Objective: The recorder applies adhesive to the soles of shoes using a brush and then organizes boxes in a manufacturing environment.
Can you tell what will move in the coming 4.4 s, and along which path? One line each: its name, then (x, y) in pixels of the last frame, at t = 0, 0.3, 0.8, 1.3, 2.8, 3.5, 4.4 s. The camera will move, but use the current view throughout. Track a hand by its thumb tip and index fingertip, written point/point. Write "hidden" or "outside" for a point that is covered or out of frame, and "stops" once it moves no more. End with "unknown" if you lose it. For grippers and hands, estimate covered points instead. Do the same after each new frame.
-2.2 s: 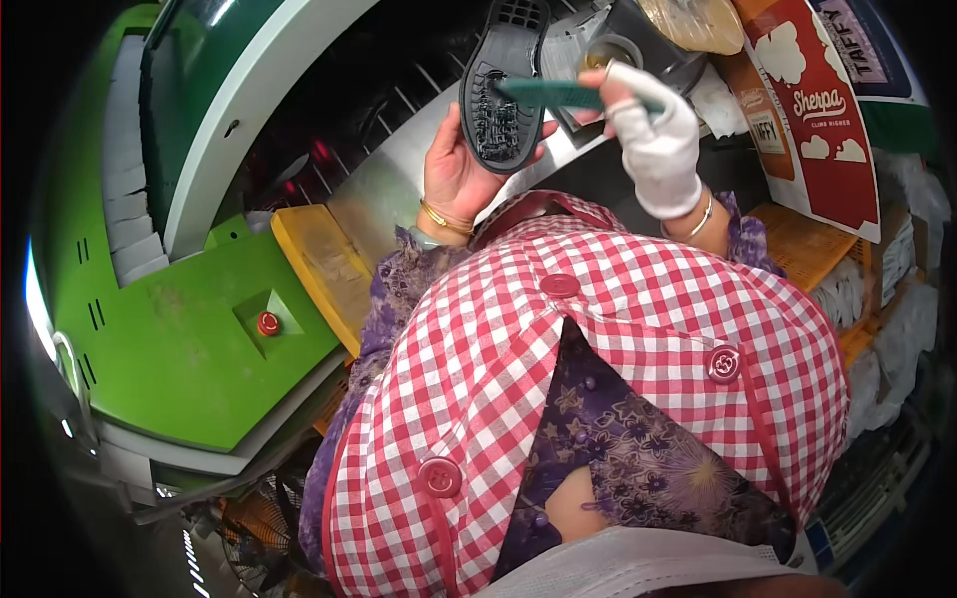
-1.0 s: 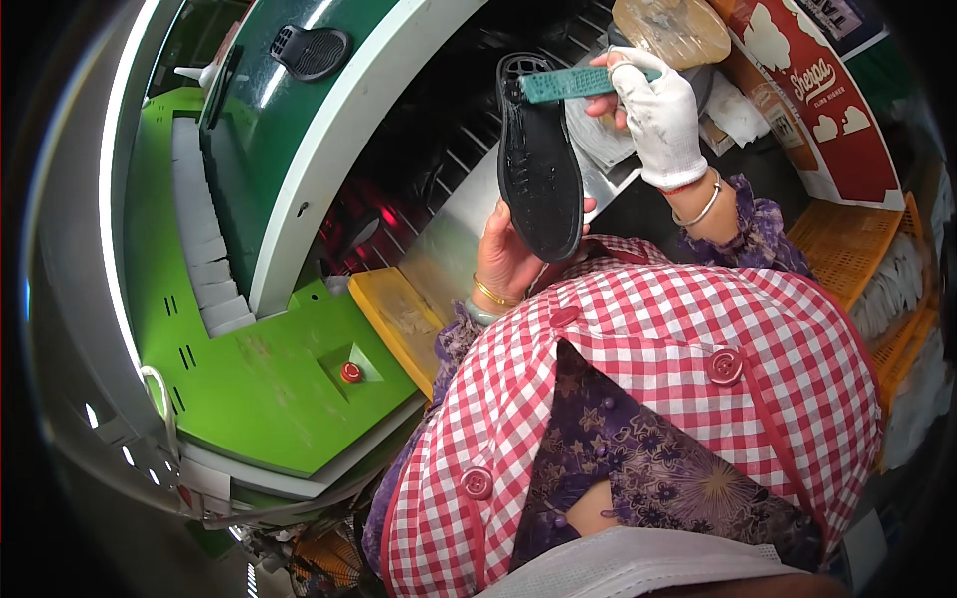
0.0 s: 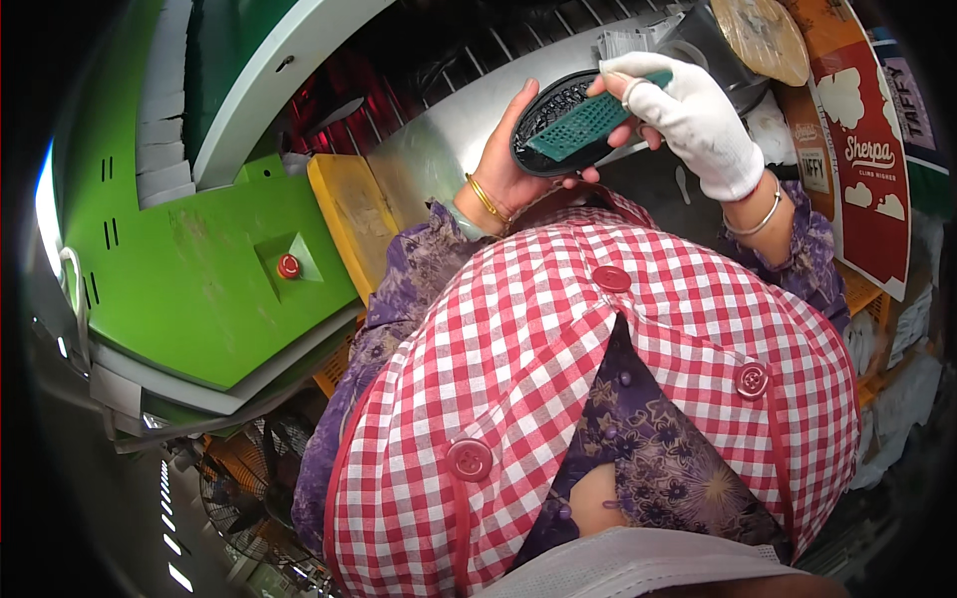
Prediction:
black shoe sole: (586, 117) (581, 148) (584, 152) (559, 148) hidden hidden hidden
green glue brush: (594, 117) (570, 113) (622, 121) (698, 126) (691, 70) (670, 75) (638, 62)
thick yellow board: (351, 217) (351, 217) (351, 217) (351, 217) (351, 217) (351, 217) (327, 215)
red and orange printed cardboard sheet: (852, 157) (852, 157) (852, 157) (852, 157) (852, 157) (852, 157) (807, 65)
left hand: (521, 80)/(590, 101) (526, 93)/(581, 117) (524, 90)/(565, 131) (498, 85)/(538, 136) (458, 125)/(490, 122) (506, 155)/(524, 157) (329, 224)/(302, 212)
right hand: (617, 69)/(595, 82) (563, 78)/(554, 88) (616, 99)/(593, 101) (685, 98)/(662, 104) (732, 74)/(723, 66) (658, 94)/(669, 86) (803, 193)/(835, 198)

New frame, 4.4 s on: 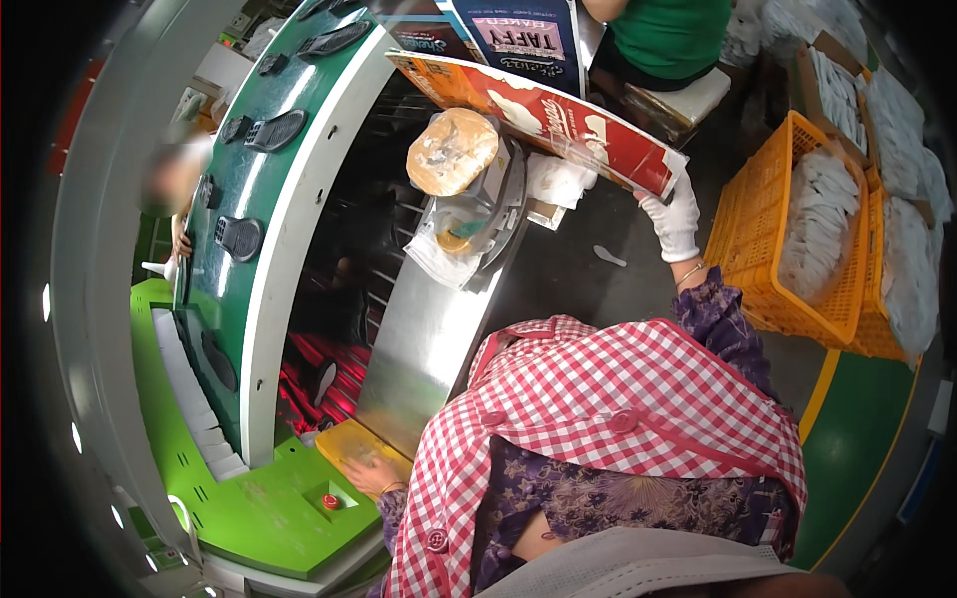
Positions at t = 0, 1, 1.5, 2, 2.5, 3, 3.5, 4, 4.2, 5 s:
thick yellow board: (363, 453) (383, 324) (544, 151) (541, 134) (579, 137) (543, 127) (531, 134) (533, 129) (531, 131) (517, 194)
red and orange printed cardboard sheet: (541, 120) (545, 118) (609, 123) (613, 126) (506, 96) (598, 132) (589, 138) (581, 134) (582, 131) (532, 127)
left hand: (371, 460)/(346, 459) (379, 394)/(358, 374) (525, 203)/(509, 174) (517, 172)/(515, 145) (541, 151)/(539, 125) (521, 135)/(520, 125) (583, 171)/(501, 128) (577, 168)/(501, 131) (574, 170)/(499, 133) (444, 177)/(486, 168)
right hand: (641, 189)/(665, 161) (642, 161)/(646, 155) (643, 159)/(644, 151) (648, 159)/(649, 151) (647, 161)/(648, 144) (638, 160)/(645, 152) (640, 159)/(646, 152) (644, 158)/(653, 149) (649, 180)/(666, 170) (594, 232)/(597, 204)

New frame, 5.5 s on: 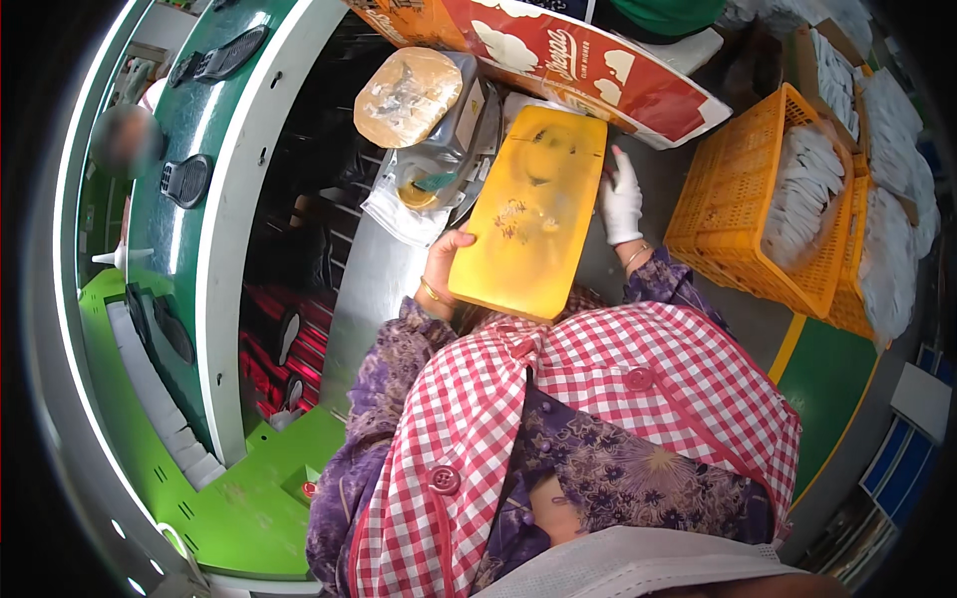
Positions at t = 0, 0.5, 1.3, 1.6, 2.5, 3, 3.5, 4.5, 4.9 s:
green glue brush: (435, 182) (435, 182) (453, 181) (452, 191) (440, 303) hidden hidden hidden hidden
thick yellow board: (531, 212) (534, 227) (548, 217) (559, 218) (570, 211) (555, 243) (513, 248) (459, 209) (434, 182)
red and orange printed cardboard sheet: (550, 60) (550, 60) (550, 60) (550, 60) (550, 60) (550, 60) (550, 60) (511, 68) (527, 62)
glue dispenser with taped top on round tray: (431, 138) (431, 138) (443, 139) (441, 145) (429, 252) (407, 255) (353, 297) stops
left hand: (469, 240)/(499, 215) (459, 257)/(464, 241) (432, 232)/(443, 213) (427, 248)/(432, 222) (424, 343)/(418, 314) (398, 340)/(396, 326) (458, 301)/(482, 282) (426, 276)/(436, 242) (429, 259)/(429, 228)
right hand: (604, 171)/(610, 149) (588, 216)/(586, 199) (592, 217)/(591, 195) (604, 208)/(597, 198) (630, 192)/(612, 188) (601, 192)/(590, 188) (578, 201)/(570, 192) (669, 93)/(678, 70) (686, 70)/(686, 57)

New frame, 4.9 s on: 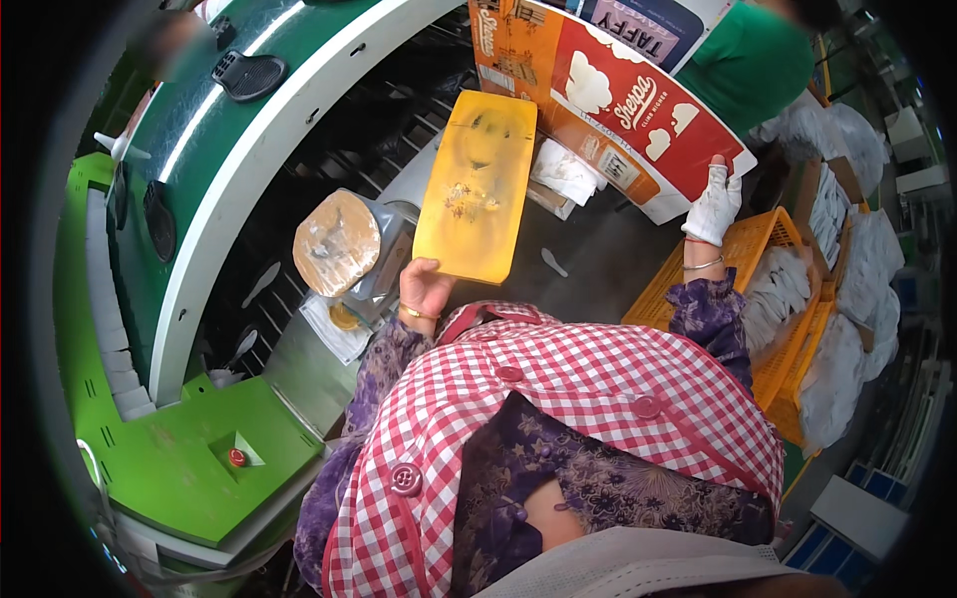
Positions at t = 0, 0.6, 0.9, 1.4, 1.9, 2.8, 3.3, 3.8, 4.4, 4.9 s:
thick yellow board: (477, 185) (468, 164) (481, 166) (478, 164) hidden hidden (470, 210) stops
red and orange printed cardboard sheet: (601, 108) (596, 112) (578, 113) (534, 176) (534, 176) (534, 176) (525, 182) (578, 159) (637, 173) (584, 107)
left hand: (433, 265)/(442, 236) (477, 247)/(481, 228) (502, 238)/(511, 231) (532, 220)/(542, 228) (438, 230)/(456, 229) (505, 200)/(520, 195) (525, 167)/(533, 160) (523, 151)/(517, 138) (531, 89)/(524, 90) (521, 91)/(529, 90)
right hand: (718, 159)/(720, 148) (716, 172)/(713, 160) (701, 192)/(698, 170) (680, 238)/(673, 201) (621, 120)/(607, 114) (618, 126)/(612, 125) (615, 281)/(637, 243) (706, 243)/(716, 232) (808, 310)/(827, 293) (768, 206)/(772, 194)

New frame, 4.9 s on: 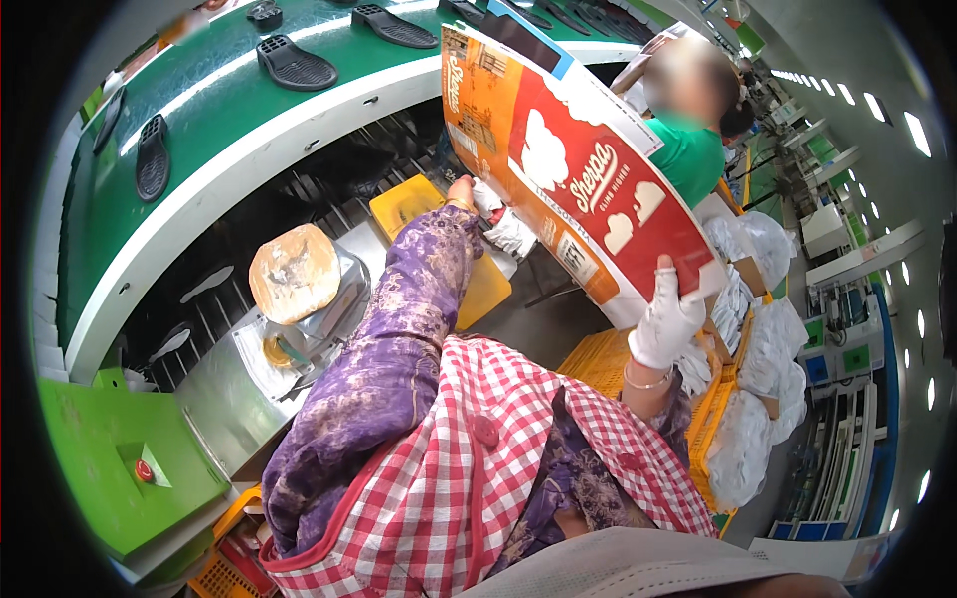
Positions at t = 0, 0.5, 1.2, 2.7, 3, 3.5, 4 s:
red and orange printed cardboard sheet: (568, 176) (582, 174) (557, 139) (573, 139) (577, 136) (582, 141) (592, 144)
left hand: (474, 178)/(479, 179) (472, 178)/(481, 174) (477, 178)/(479, 176) (480, 171)/(471, 161) (466, 154)/(455, 145) (435, 130)/(439, 127) (441, 111)/(441, 132)
right hand: (667, 260)/(669, 254) (663, 137)/(678, 131) (576, 62)/(596, 51) (677, 144)/(672, 120) (680, 155)/(676, 133) (682, 169)/(686, 157) (701, 188)/(702, 165)

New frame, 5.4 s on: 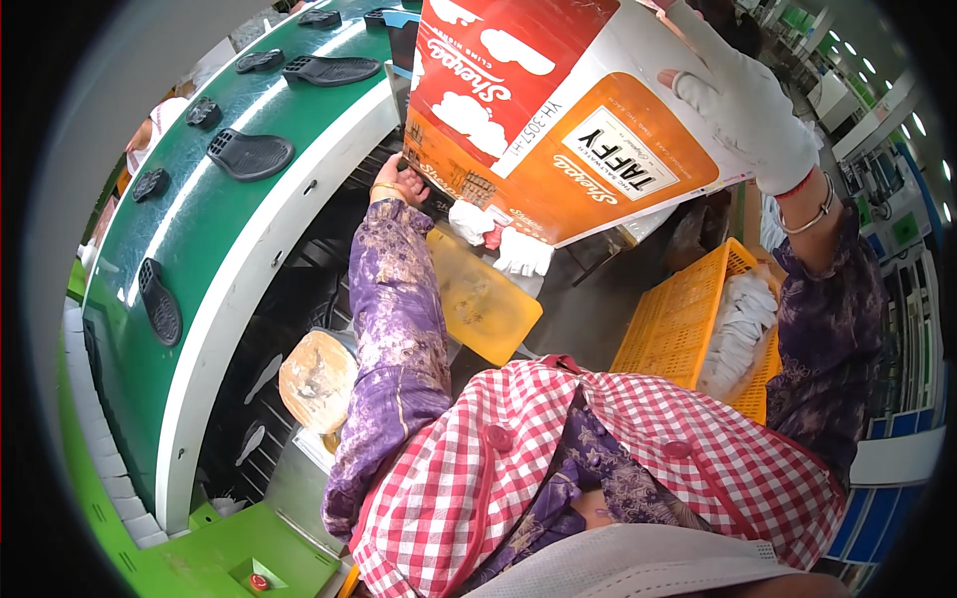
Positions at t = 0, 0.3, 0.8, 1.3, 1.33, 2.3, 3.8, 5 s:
green glue brush: hidden hidden hidden hidden hidden hidden (402, 389) (437, 339)
thick yellow board: (476, 298) (476, 298) (476, 298) (476, 298) (476, 298) (476, 298) (476, 298) (511, 290)
red and orange printed cardboard sheet: (546, 120) (553, 121) (533, 121) (500, 135) (499, 136) (556, 132) stops
glue dispenser with taped top on round tray: (323, 389) (323, 389) (323, 389) (323, 389) (323, 389) (323, 389) (384, 345) (417, 297)
left hand: (401, 150)/(418, 162) (403, 149)/(420, 154) (403, 151)/(414, 148) (415, 165)/(419, 165) (417, 168)/(420, 169) (437, 406)/(437, 393) (356, 394)/(353, 379) (386, 346)/(404, 339)
right hand: (682, 78)/(673, 41) (684, 85)/(665, 41) (646, 73)/(611, 11) (595, 69)/(566, 28) (600, 73)/(573, 32) (720, 230)/(719, 192) (445, 322)/(438, 308) (532, 263)/(546, 246)

